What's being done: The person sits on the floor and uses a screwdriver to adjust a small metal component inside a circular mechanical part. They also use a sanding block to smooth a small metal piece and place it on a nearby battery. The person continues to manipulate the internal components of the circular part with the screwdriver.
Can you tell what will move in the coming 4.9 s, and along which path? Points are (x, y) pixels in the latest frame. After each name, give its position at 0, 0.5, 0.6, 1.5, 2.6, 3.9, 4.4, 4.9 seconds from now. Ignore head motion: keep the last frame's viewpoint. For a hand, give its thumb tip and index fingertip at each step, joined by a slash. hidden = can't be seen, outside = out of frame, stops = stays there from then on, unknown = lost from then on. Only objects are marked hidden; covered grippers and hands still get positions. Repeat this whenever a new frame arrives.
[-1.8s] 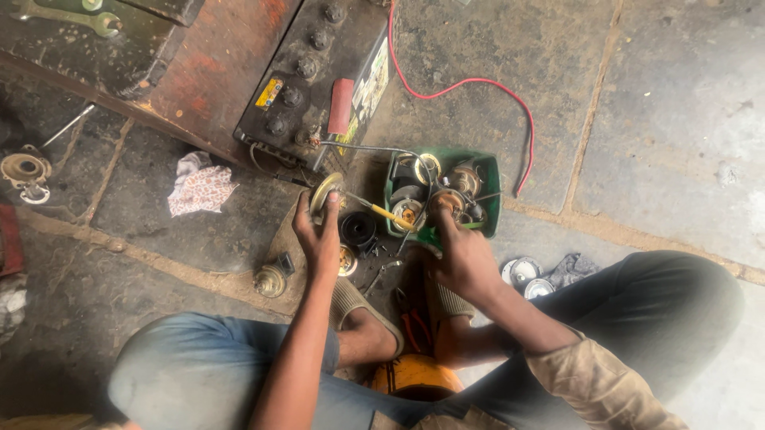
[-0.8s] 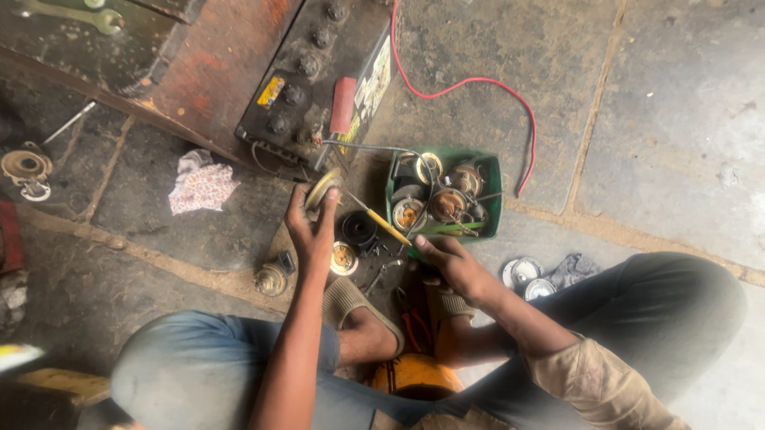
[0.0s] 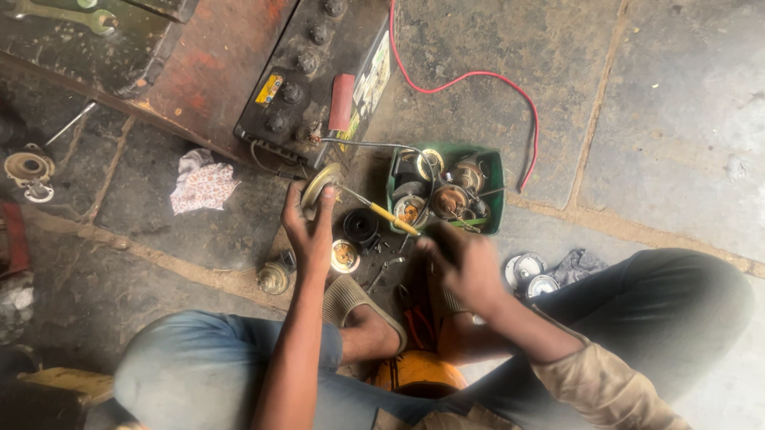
round metal horn housing with yellow interior: (320, 189) (321, 189) (323, 190) (324, 189) (328, 193) (411, 235) (411, 234) (399, 241)
screwdriver with green handle and yellow shaft: (404, 226) (401, 230) (406, 236) (407, 228) (422, 225) (432, 210) stops
left hand: (330, 191)/(326, 190) (332, 189)/(329, 191) (334, 189)/(329, 191) (335, 189)/(330, 194) (355, 197)/(321, 168) (429, 258)/(399, 206) (437, 264)/(395, 206) (361, 212)/(393, 208)
right hand: (419, 247)/(426, 230) (421, 235)/(428, 243) (417, 233)/(423, 240) (422, 253)/(431, 240) (433, 237)/(419, 240) (445, 220)/(435, 245) (448, 222)/(436, 243) (431, 228)/(432, 212)

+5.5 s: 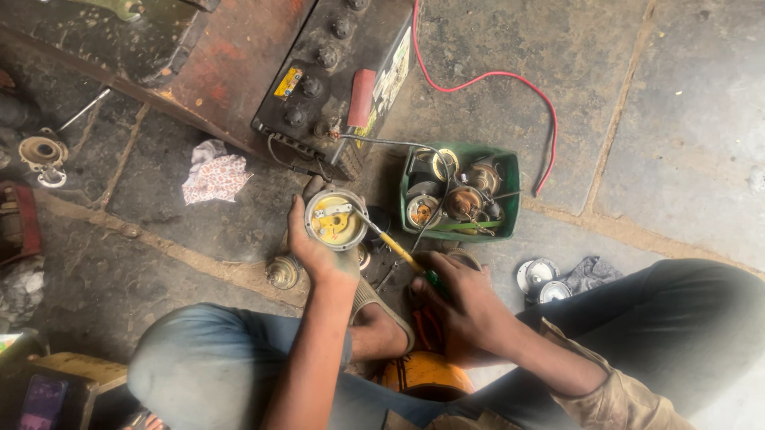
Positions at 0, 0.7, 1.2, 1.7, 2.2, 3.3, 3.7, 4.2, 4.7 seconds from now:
round metal horn housing with yellow interior: (336, 220) (337, 217) (338, 216) (338, 216) (341, 223) (334, 218) (333, 215) (355, 222) (360, 222)
screwdriver with green handle and yellow shaft: (406, 257) (400, 259) (403, 256) (401, 254) (400, 258) (416, 241) (416, 240) (417, 254) (420, 251)
left hand: (293, 201)/(318, 182) (304, 196)/(317, 181) (306, 195)/(315, 183) (308, 195)/(318, 182) (313, 202)/(324, 191) (301, 202)/(317, 188) (301, 202)/(318, 189) (327, 204)/(336, 188) (331, 203)/(341, 186)
right hand: (420, 284)/(420, 264) (420, 276)/(413, 262) (416, 276)/(411, 255) (416, 277)/(411, 251) (418, 284)/(413, 257) (430, 258)/(428, 263) (432, 258)/(429, 256) (450, 293)/(427, 246) (446, 283)/(430, 245)

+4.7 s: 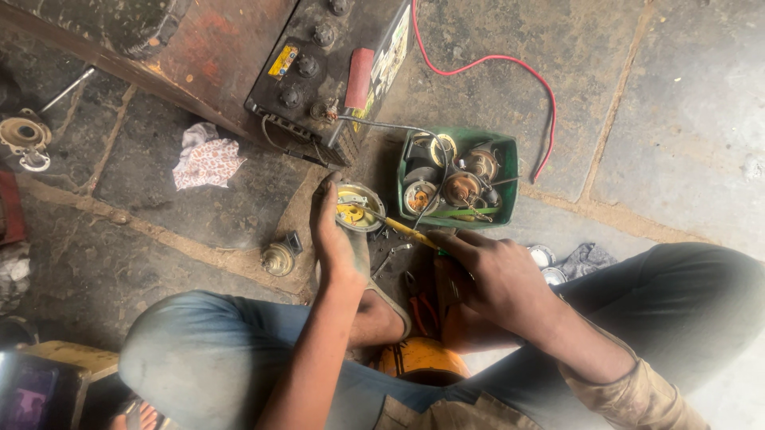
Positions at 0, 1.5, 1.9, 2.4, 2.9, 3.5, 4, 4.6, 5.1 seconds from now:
round metal horn housing with yellow interior: (356, 208) (350, 209) (346, 210) (342, 210) (340, 208) (355, 211) (363, 207) (366, 205) (378, 188)
screwdriver with green handle and yellow shaft: (418, 236) (414, 237) (410, 237) (413, 235) (404, 236) (490, 217) (486, 279) stops
small silver wrench: (384, 263) (384, 263) (384, 263) (384, 263) (384, 263) (384, 263) (384, 263) (381, 260) (389, 186)
left hand: (327, 188)/(337, 171) (307, 188)/(332, 172) (306, 187)/(329, 172) (300, 187)/(324, 171) (298, 188)/(321, 172) (342, 194)/(347, 188) (368, 192)/(359, 182) (377, 198)/(362, 183) (393, 190)/(365, 165)
right hand: (445, 269)/(429, 230) (444, 270)/(432, 237) (447, 267)/(438, 237) (447, 268)/(440, 244) (438, 266)/(433, 244) (500, 233)/(500, 218) (427, 255)/(429, 247) (400, 275)/(390, 263) (428, 192)/(427, 181)

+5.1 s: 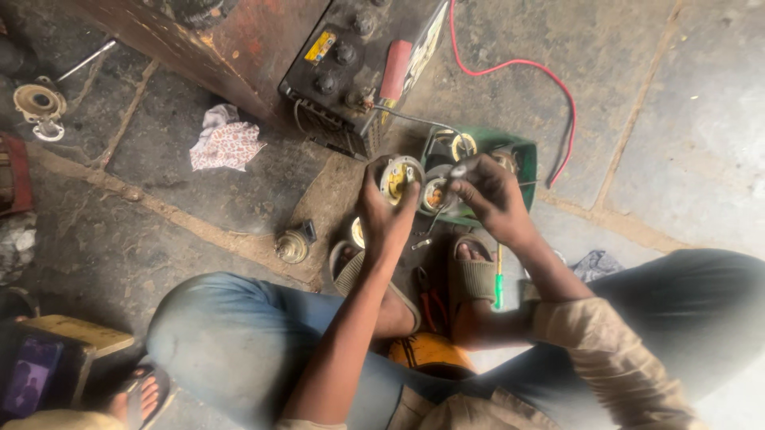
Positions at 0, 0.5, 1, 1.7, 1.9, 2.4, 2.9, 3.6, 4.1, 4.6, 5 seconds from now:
round metal horn housing with yellow interior: (400, 182) (408, 178) (403, 180) (410, 185) (410, 185) (393, 206) (396, 197) (402, 207) (369, 190) (377, 192) (382, 198)
small silver wrench: (459, 171) hidden hidden hidden hidden hidden hidden (466, 185) (426, 208) (448, 180) (430, 199)
left hand: (415, 184)/(389, 158) (426, 176)/(400, 159) (420, 183)/(405, 165) (425, 194)/(379, 161) (400, 175)/(382, 166) (378, 177)/(390, 181) (396, 176)/(391, 173) (395, 170)/(409, 183) (360, 160)/(371, 172) (342, 153)/(365, 158) (361, 156)/(387, 167)
right hand: (450, 189)/(450, 178) (438, 185)/(429, 172) (439, 191)/(425, 178) (435, 192)/(428, 175) (441, 194)/(423, 166) (426, 208)/(398, 186) (418, 195)/(405, 191) (440, 155)/(435, 170) (385, 228)/(393, 233) (424, 203)/(413, 169) (434, 211)/(411, 173)

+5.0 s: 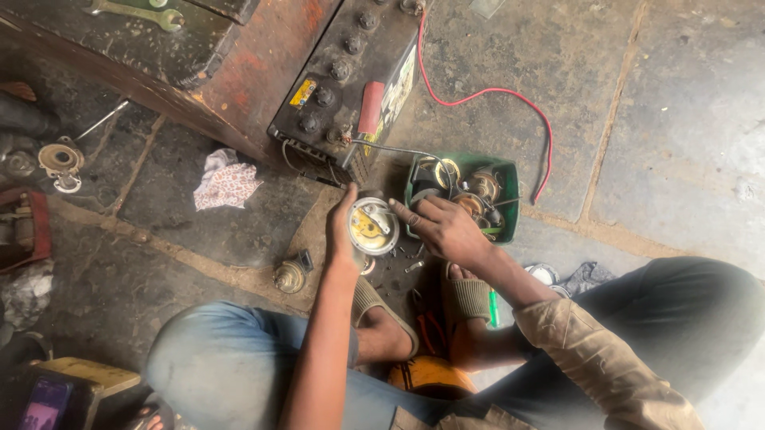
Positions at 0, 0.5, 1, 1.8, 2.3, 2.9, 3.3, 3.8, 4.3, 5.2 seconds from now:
round metal horn housing with yellow interior: (372, 226) (370, 229) (374, 216) (401, 208) (361, 224) (367, 228) (370, 223) (401, 234) (399, 233) (412, 258)
screwdriver with green handle and yellow shaft: (493, 302) (493, 302) (493, 302) (493, 302) (493, 302) (493, 302) (493, 302) (493, 291) (498, 288) (457, 273)
left hand: (349, 188)/(374, 196) (346, 192)/(367, 204) (344, 195)/(364, 188) (378, 206)/(395, 204) (336, 196)/(362, 205) (343, 200)/(367, 216) (345, 197)/(365, 202) (382, 213)/(375, 220) (387, 217)/(372, 219) (411, 243)/(404, 241)
right hand: (420, 234)/(393, 200) (407, 244)/(380, 209) (401, 245)/(382, 196) (423, 213)/(412, 206) (403, 232)/(392, 210) (398, 246)/(383, 217) (401, 242)/(388, 211) (480, 285)/(493, 291) (467, 285)/(480, 281) (474, 286)/(456, 265)

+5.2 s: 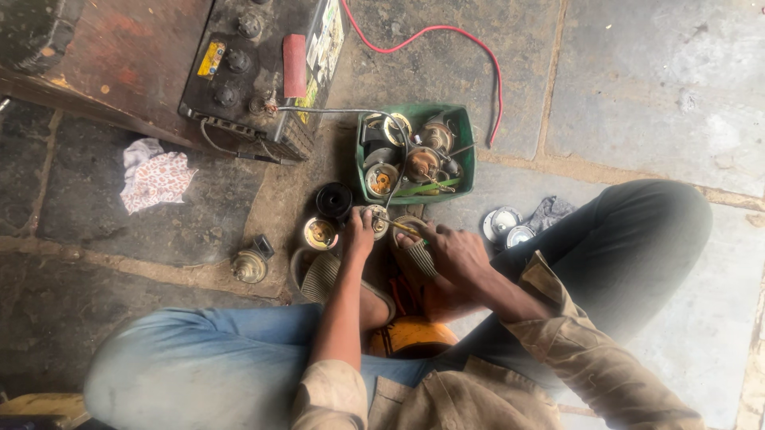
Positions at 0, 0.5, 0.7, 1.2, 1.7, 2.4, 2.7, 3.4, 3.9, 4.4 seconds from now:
left hand: (371, 206)/(364, 204) (392, 213)/(370, 197) (393, 211)/(372, 196) stops
right hand: (439, 239)/(419, 221) (437, 235)/(430, 226) (436, 236)/(428, 225) (433, 233)/(426, 222) (437, 235)/(426, 219) (433, 230)/(435, 224) (441, 233)/(429, 221) (436, 233)/(430, 219) (444, 239)/(432, 219) (436, 234)/(435, 226)

